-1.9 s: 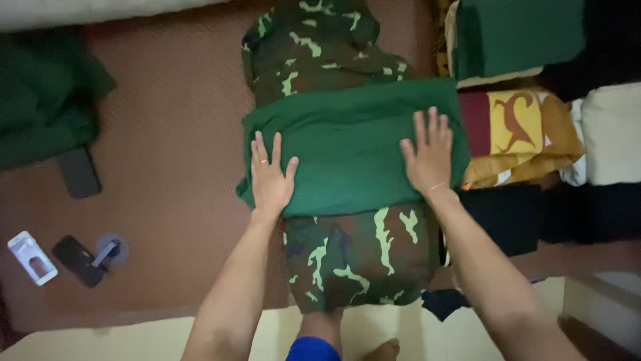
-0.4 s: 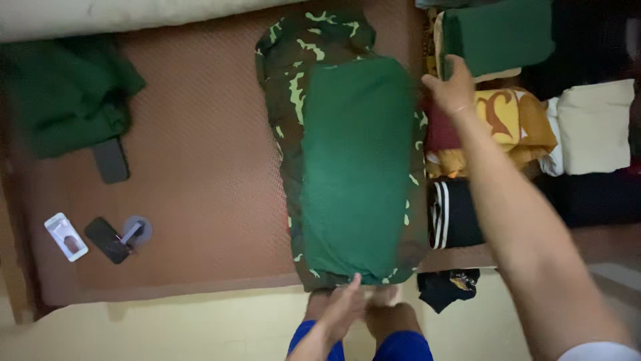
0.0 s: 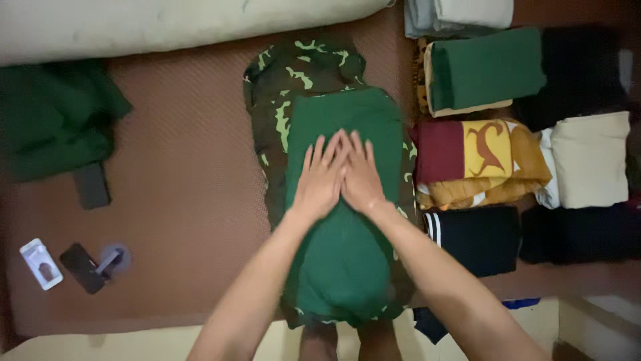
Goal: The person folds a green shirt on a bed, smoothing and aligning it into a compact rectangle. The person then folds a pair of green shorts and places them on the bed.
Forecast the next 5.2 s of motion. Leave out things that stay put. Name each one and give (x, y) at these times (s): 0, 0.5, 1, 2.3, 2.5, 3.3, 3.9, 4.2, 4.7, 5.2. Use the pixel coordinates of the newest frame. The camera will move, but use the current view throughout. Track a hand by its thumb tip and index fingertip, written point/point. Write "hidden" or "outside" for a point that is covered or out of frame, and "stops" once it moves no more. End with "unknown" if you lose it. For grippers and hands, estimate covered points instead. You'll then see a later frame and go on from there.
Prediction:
green shirt: (343, 206) (343, 206) (343, 206) (410, 103) (371, 194) (334, 188) (334, 184) (333, 181) (333, 184) (320, 172)
left hand: (346, 169)/(345, 141) (331, 108)/(307, 90) (341, 264)/(331, 235) (299, 181)/(288, 132) (298, 241)/(300, 218) (339, 168)/(326, 138) (310, 104)/(303, 104) (325, 97)/(316, 86) (337, 107)/(328, 85) (349, 212)/(349, 181)
right hand: (337, 167)/(334, 137) (395, 102)/(417, 87) (345, 276)/(353, 245) (485, 184)/(499, 130) (436, 234)/(425, 208) (337, 177)/(345, 147) (342, 170)/(358, 143) (345, 137)/(358, 112) (346, 110)/(357, 89) (347, 248)/(346, 216)

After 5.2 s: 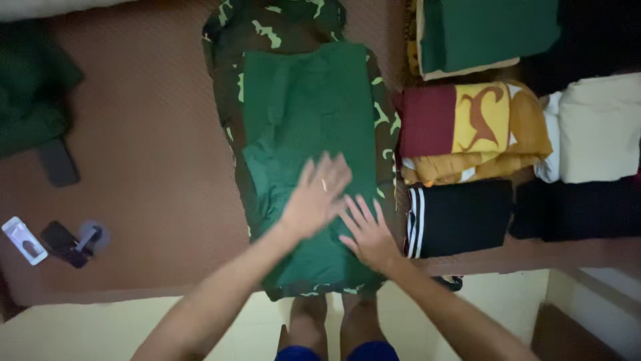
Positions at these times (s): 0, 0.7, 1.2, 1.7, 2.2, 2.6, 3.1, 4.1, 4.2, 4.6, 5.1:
green shirt: (311, 160) (311, 180) (321, 159) (324, 149) (317, 144) (322, 146) (322, 146) (321, 149) (321, 157) (330, 212) (336, 187)
left hand: (342, 203)/(342, 170) (266, 272)/(306, 255) (274, 242)/(287, 222) (280, 181)/(278, 189) (353, 203)/(351, 172) (345, 200)/(350, 170) (318, 204)/(320, 166) (263, 226)/(290, 194) (261, 234)/(290, 204) (274, 260)/(284, 244) (275, 168)/(276, 175)
right hand: (341, 239)/(340, 206) (385, 260)/(349, 248) (387, 228)/(381, 215) (376, 167)/(376, 175) (366, 165)/(387, 156) (339, 189)/(346, 157) (331, 198)/(341, 161) (381, 228)/(366, 192) (380, 236)/(366, 200) (395, 264)/(384, 240) (392, 155)/(402, 150)

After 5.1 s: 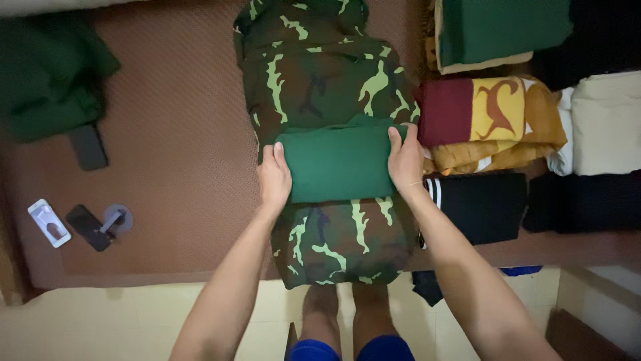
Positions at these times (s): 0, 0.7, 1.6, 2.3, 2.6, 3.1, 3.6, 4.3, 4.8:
green shirt: (339, 162) (338, 157) (333, 150) (333, 150) (330, 153) (343, 192) (419, 176) outside (634, 8)
left hand: (277, 145)/(278, 153) (365, 164)/(361, 133) (330, 156)/(319, 128) (328, 147)/(309, 119) (312, 146)/(269, 141) (313, 197)/(300, 157) (380, 122)/(365, 50) (406, 135)/(400, 113) (374, 169)/(378, 147)
right hand: (393, 130)/(403, 126) (383, 126)/(402, 112) (337, 154)/(344, 128) (340, 154)/(348, 127) (336, 150)/(353, 116) (353, 191)/(343, 148) (396, 170)/(399, 137) (514, 11)/(503, 31) (378, 125)/(398, 92)

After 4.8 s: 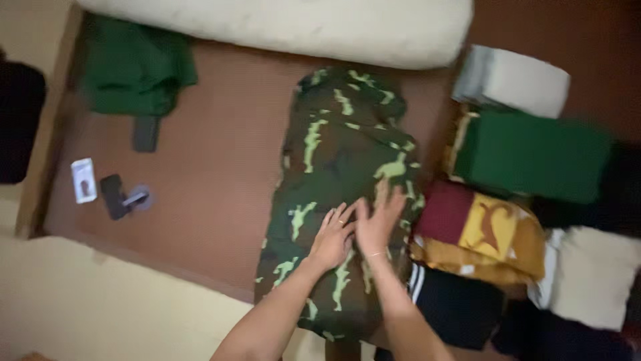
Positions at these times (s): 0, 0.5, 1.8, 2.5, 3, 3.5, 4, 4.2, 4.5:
green shorts: (135, 68) (135, 68) (180, 335) (182, 357) (219, 353) outside outside outside outside
left hand: (349, 237)/(358, 220) (227, 186)/(221, 178) outside (100, 335)/(123, 322) outside outside outside outside outside
right hand: (363, 203)/(386, 182) (304, 212)/(319, 195) (224, 250)/(194, 231) outside (237, 346)/(218, 329) outside outside outside outside

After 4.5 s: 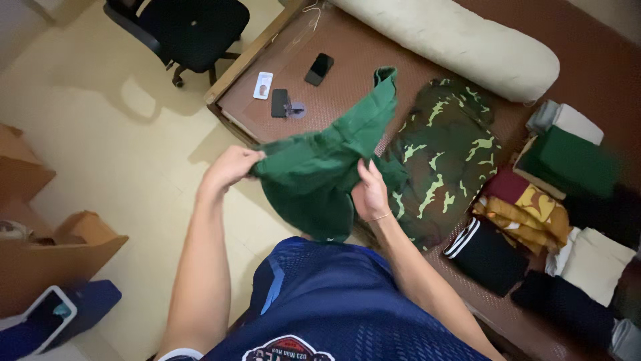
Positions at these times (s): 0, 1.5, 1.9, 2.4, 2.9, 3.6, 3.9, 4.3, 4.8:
green shorts: (320, 168) (357, 177) (359, 190) (362, 193) (373, 183) (378, 177) (381, 180) (365, 177) (344, 177)
left hand: (262, 152)/(267, 159) (336, 152)/(337, 146) (372, 168)/(380, 162) (345, 152)/(342, 140) (357, 173)/(359, 163) (375, 178)/(363, 146) (373, 171)/(376, 157) (356, 161)/(354, 146) (318, 152)/(321, 151)
right hand: (360, 162)/(352, 148) (375, 167)/(359, 159) (368, 176)/(359, 167) (361, 164)/(335, 175) (374, 166)/(361, 159) (377, 150)/(370, 139) (394, 152)/(383, 143) (369, 163)/(358, 161) (350, 186)/(343, 180)

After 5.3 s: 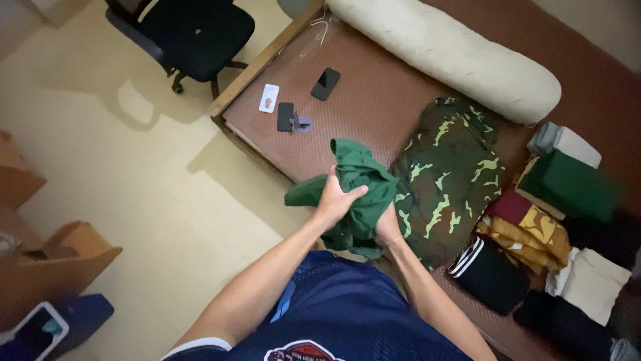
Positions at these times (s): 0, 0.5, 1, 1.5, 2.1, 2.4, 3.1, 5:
green shorts: (356, 199) (388, 208) (392, 215) (409, 232) (414, 232) (413, 231) (357, 208) (381, 220)
left hand: (366, 188)/(349, 164) (389, 198)/(373, 174) (392, 206)/(397, 204) (415, 237)/(416, 230) (410, 228)/(403, 203) (410, 221)/(406, 207) (305, 159)/(283, 164) (436, 261)/(428, 229)
right hand: (365, 200)/(364, 191) (396, 198)/(392, 192) (390, 212)/(385, 204) (403, 218)/(397, 210) (405, 219)/(400, 210) (403, 219)/(398, 211) (385, 230)/(378, 224) (379, 226)/(377, 215)

